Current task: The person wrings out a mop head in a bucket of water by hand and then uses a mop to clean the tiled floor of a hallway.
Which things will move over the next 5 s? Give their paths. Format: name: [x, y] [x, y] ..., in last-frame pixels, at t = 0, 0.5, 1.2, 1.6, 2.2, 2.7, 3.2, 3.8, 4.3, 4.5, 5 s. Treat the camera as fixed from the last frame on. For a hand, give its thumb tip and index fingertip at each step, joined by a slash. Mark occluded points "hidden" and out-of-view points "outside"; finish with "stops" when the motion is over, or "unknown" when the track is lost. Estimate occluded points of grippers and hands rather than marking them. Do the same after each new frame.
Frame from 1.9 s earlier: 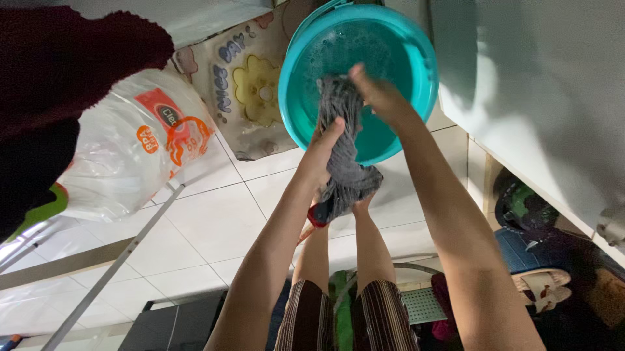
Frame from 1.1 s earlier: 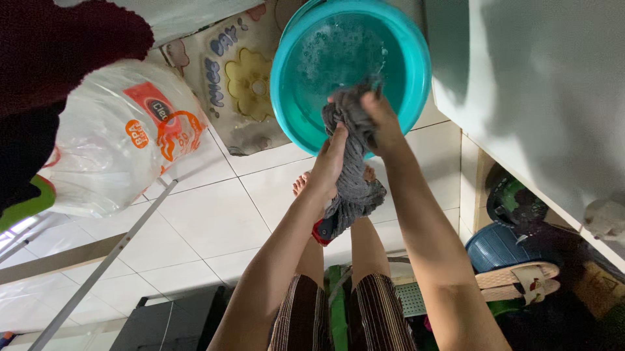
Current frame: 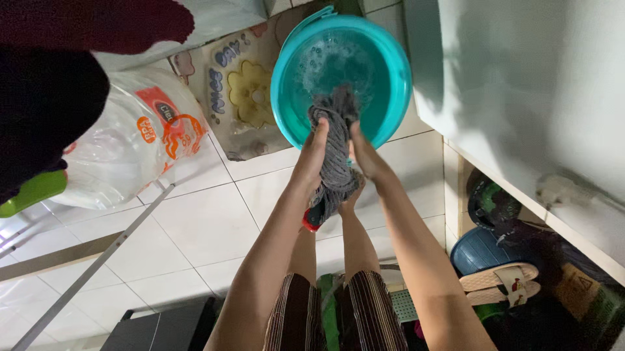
string mop with grey strands, red clamp and long brown handle: [334, 171] [333, 188] [331, 211] [313, 270] outside outside outside outside outside outside outside
left hand: [322, 118]/[325, 120] [292, 147]/[310, 133] [321, 243]/[315, 232] [318, 270]/[305, 252] outside outside outside outside outside outside outside
right hand: [355, 121]/[342, 130] [350, 159]/[342, 154] [361, 180]/[355, 177] [363, 323]/[374, 285] outside outside outside outside outside outside outside

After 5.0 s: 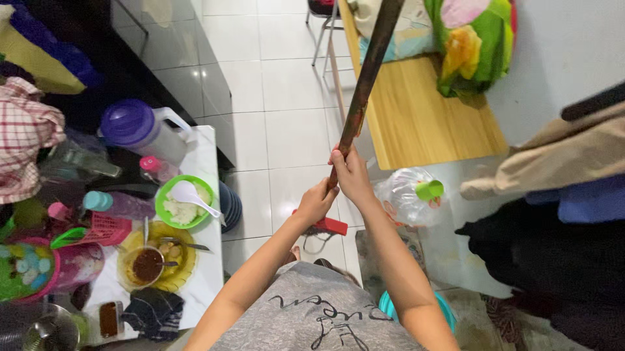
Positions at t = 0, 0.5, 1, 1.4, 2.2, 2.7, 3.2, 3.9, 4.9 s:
string mop with grey strands, red clamp and long brown handle: [335, 175] [293, 112] [290, 30] outside outside outside outside outside outside
left hand: [337, 187]/[334, 183] [288, 131]/[279, 112] [273, 43]/[261, 26] [272, 0]/outside outside outside outside outside outside
right hand: [335, 151]/[334, 152] [299, 83]/[299, 86] outside/[287, 12] outside outside outside outside outside outside

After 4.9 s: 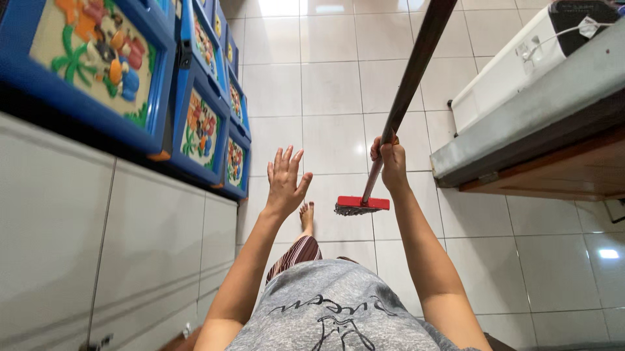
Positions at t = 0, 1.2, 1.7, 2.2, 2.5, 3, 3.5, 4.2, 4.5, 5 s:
string mop with grey strands, red clamp and long brown handle: [375, 174] outside outside outside outside outside outside outside outside outside
left hand: [311, 174]/[301, 152] outside outside outside outside outside outside outside outside outside
right hand: [388, 143]/[376, 148] outside outside outside outside outside outside outside outside outside

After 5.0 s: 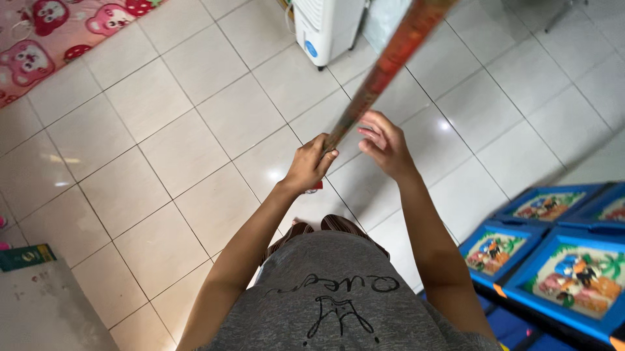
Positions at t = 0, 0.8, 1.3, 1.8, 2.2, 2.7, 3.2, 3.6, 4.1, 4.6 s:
string mop with grey strands, red clamp and long brown handle: [329, 146] [427, 166] [441, 99] [396, 90] [366, 110] [362, 114] [360, 144] [369, 119] [390, 59] [402, 49]
left hand: [337, 151]/[331, 140] [410, 182]/[416, 160] [365, 121]/[371, 103] [337, 106]/[343, 92] [323, 110]/[330, 97] [327, 127]/[333, 112] [313, 159]/[320, 144] [324, 128]/[328, 118] [337, 71]/[342, 58] [325, 73]/[330, 58]
right hand: [358, 141]/[357, 114] [444, 152]/[446, 157] [544, 95]/[544, 98] [402, 107]/[399, 108] [355, 142]/[365, 138] [368, 163]/[375, 162] [359, 215]/[368, 200] [364, 175]/[373, 166] [391, 116]/[399, 108] [389, 107]/[398, 101]

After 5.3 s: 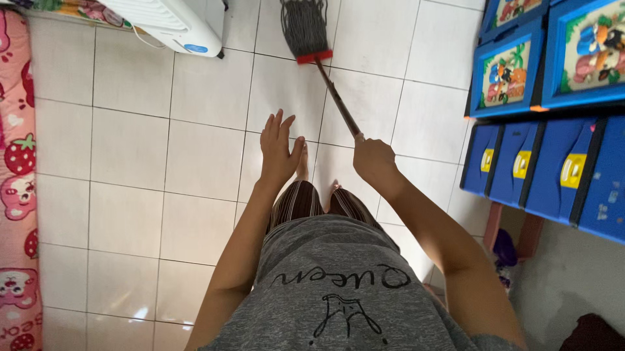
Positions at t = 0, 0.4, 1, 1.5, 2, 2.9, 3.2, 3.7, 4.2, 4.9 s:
string mop with grey strands, red clamp and long brown handle: [328, 83] [335, 96] outside outside [341, 57] [339, 128] [341, 126] [350, 86] outside [367, 6]
left hand: [302, 139]/[292, 118] [309, 145]/[300, 124] [287, 91]/[279, 68] [284, 86]/[277, 63] [321, 133]/[314, 109] [344, 173]/[330, 155] [326, 176]/[320, 171] [322, 137]/[313, 134] [330, 53]/[327, 50] [334, 71]/[330, 64]
right hand: [365, 152]/[363, 134] [353, 166]/[359, 144] [350, 78]/[354, 58] [354, 73]/[358, 56] [363, 136]/[364, 116] [372, 167]/[376, 151] [407, 169]/[417, 152] [414, 139]/[424, 119] [427, 80]/[443, 59] [436, 92]/[466, 65]

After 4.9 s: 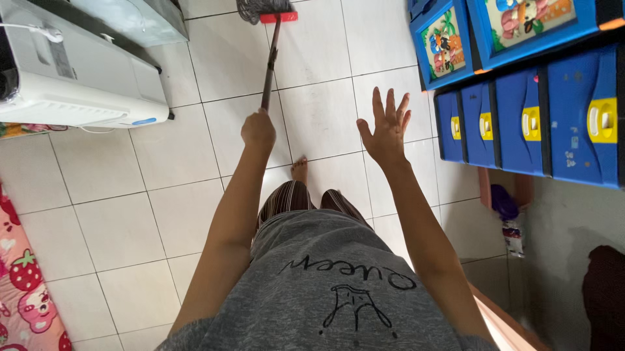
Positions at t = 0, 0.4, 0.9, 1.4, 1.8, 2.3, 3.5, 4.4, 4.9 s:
string mop with grey strands, red clamp and long brown handle: [272, 54] [293, 125] [314, 183] [308, 154] [303, 78] [303, 15] [344, 150] [352, 110] [334, 90]
left hand: [265, 122]/[260, 115] [275, 193]/[272, 183] [290, 250]/[287, 237] [279, 216]/[281, 206] [282, 140]/[281, 135] [291, 82]/[289, 75] [320, 206]/[314, 200] [328, 154]/[329, 155] [290, 158]/[288, 140]
right hand: [359, 121]/[376, 89] [369, 157]/[387, 128] [366, 187]/[384, 160] [373, 170]/[393, 143] [372, 128]/[395, 100] [380, 105]/[405, 76] [417, 163]/[439, 136] [418, 143]/[439, 116] [400, 93]/[419, 66]

